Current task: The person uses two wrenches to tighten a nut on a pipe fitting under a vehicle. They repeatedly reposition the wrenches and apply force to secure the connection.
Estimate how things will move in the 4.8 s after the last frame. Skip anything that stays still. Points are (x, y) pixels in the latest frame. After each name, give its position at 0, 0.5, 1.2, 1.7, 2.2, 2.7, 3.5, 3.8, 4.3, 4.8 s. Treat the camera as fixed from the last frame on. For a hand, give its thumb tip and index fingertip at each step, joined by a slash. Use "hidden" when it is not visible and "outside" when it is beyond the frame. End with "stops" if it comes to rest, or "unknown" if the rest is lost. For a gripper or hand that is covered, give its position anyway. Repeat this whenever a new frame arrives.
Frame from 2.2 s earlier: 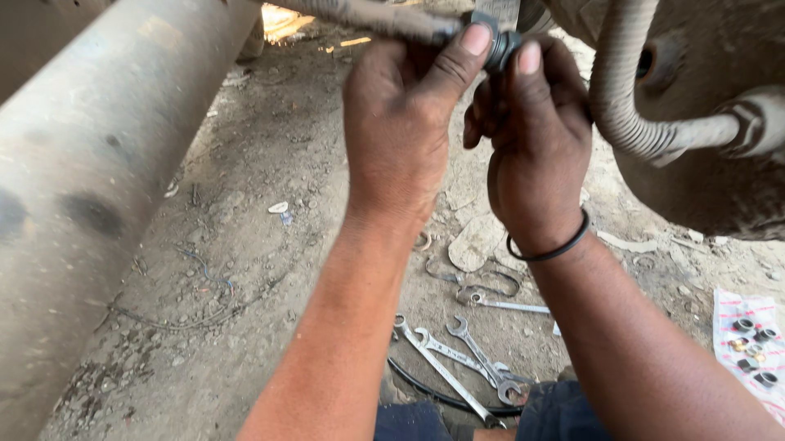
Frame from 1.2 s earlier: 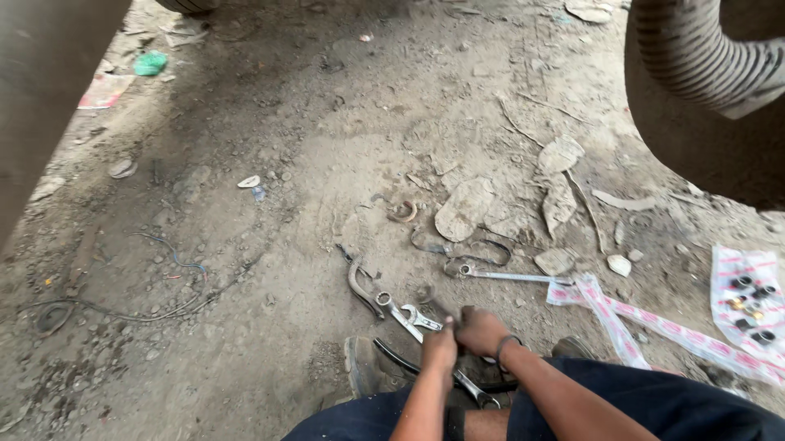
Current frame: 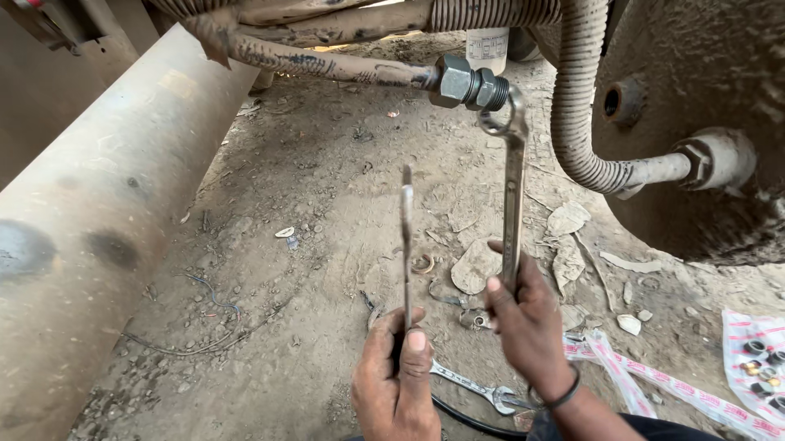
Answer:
long ring spanner: (513, 227) (479, 216) (458, 231) (477, 144) (456, 248) (443, 239) (450, 236) (444, 227) (429, 208) (410, 217)
large open-end wrench: (407, 294) (431, 246) (470, 261) (477, 245) (524, 260) (571, 253) (561, 211) (530, 193) (686, 365) (631, 258)
left hand: (415, 332)/(418, 316) (446, 287)/(453, 279) (482, 291)/(486, 300) (499, 278)/(492, 295) (472, 252)/(477, 251) (466, 241)/(474, 258) (474, 233)/(484, 250) (473, 225)/(481, 240) (460, 209)/(464, 208) (451, 207)/(459, 213)
right hand: (489, 281)/(493, 247) (447, 284)/(467, 240) (460, 322)/(458, 264) (460, 341)/(500, 265) (468, 327)/(484, 302) (539, 325)/(546, 293) (550, 277)/(560, 237) (531, 250)/(535, 220) (605, 258)/(573, 267) (555, 268)/(532, 291)

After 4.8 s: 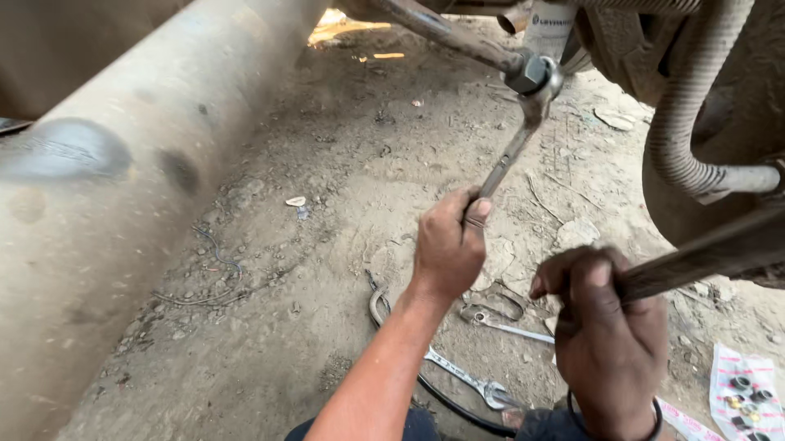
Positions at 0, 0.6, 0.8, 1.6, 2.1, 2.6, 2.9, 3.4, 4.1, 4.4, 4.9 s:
long ring spanner: (489, 186) (487, 184) (474, 186) (516, 212) (547, 199) (541, 199) (510, 185) (492, 175) (504, 201) (508, 207) (430, 336)
large open-end wrench: (693, 263) (766, 410) (532, 207) (619, 298) (588, 313) (588, 305) (575, 205) (584, 235) (598, 275) (593, 275) (489, 331)
left hand: (487, 197)/(491, 205) (481, 197)/(483, 203) (480, 201)/(480, 205) (506, 232)/(502, 239) (536, 220)/(532, 232) (530, 220)/(531, 231) (501, 198)/(502, 204) (486, 189)/(488, 192) (496, 214)/(491, 212) (500, 218)/(493, 213) (436, 312)/(437, 312)
right hand: (594, 268)/(565, 288) (709, 311)/(640, 338) (513, 223)/(509, 263) (540, 310)/(536, 347) (523, 321)/(508, 346) (525, 310)/(514, 348) (521, 240)/(520, 293) (692, 257)/(645, 303) (531, 296)/(535, 343) (526, 286)/(528, 332) (475, 341)/(485, 354)

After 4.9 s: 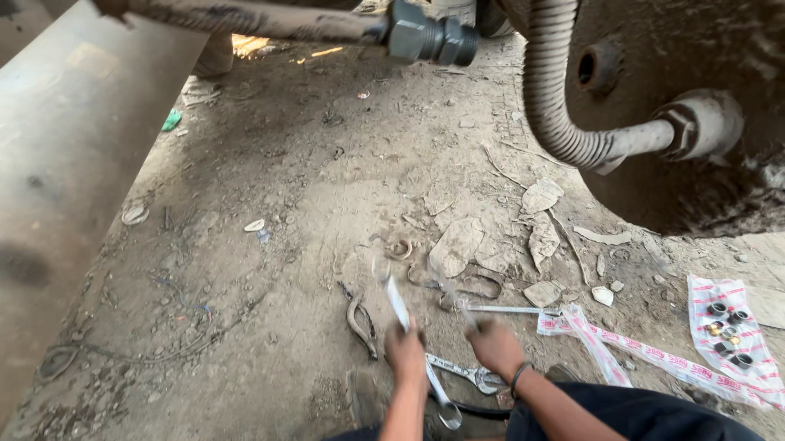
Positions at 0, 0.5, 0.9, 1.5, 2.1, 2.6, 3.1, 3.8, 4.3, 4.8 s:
long ring spanner: (411, 337) (428, 375) stops
large open-end wrench: (469, 318) (465, 373) stops
metal pipe with hex nut fitting: (410, 33) (410, 33) (384, 58) (419, 118) (460, 132) (451, 124) (449, 124) (438, 117) (435, 135) (426, 134)
left hand: (414, 309)/(416, 309) (432, 234)/(402, 196) (379, 41)/(399, 15) (368, 90)/(396, 72) (407, 124)/(397, 113) (402, 106)/(385, 106) (402, 109)/(387, 117) (396, 103)/(384, 96) (404, 100)/(386, 91) (399, 107)/(383, 102)
right hand: (460, 328)/(473, 338) (436, 263)/(453, 237) (459, 32)/(411, 59) (459, 90)/(425, 154) (439, 155)/(437, 143) (410, 128)/(437, 141) (422, 129)/(444, 154) (438, 127)/(454, 150) (419, 124)/(433, 144) (411, 132)/(428, 147)

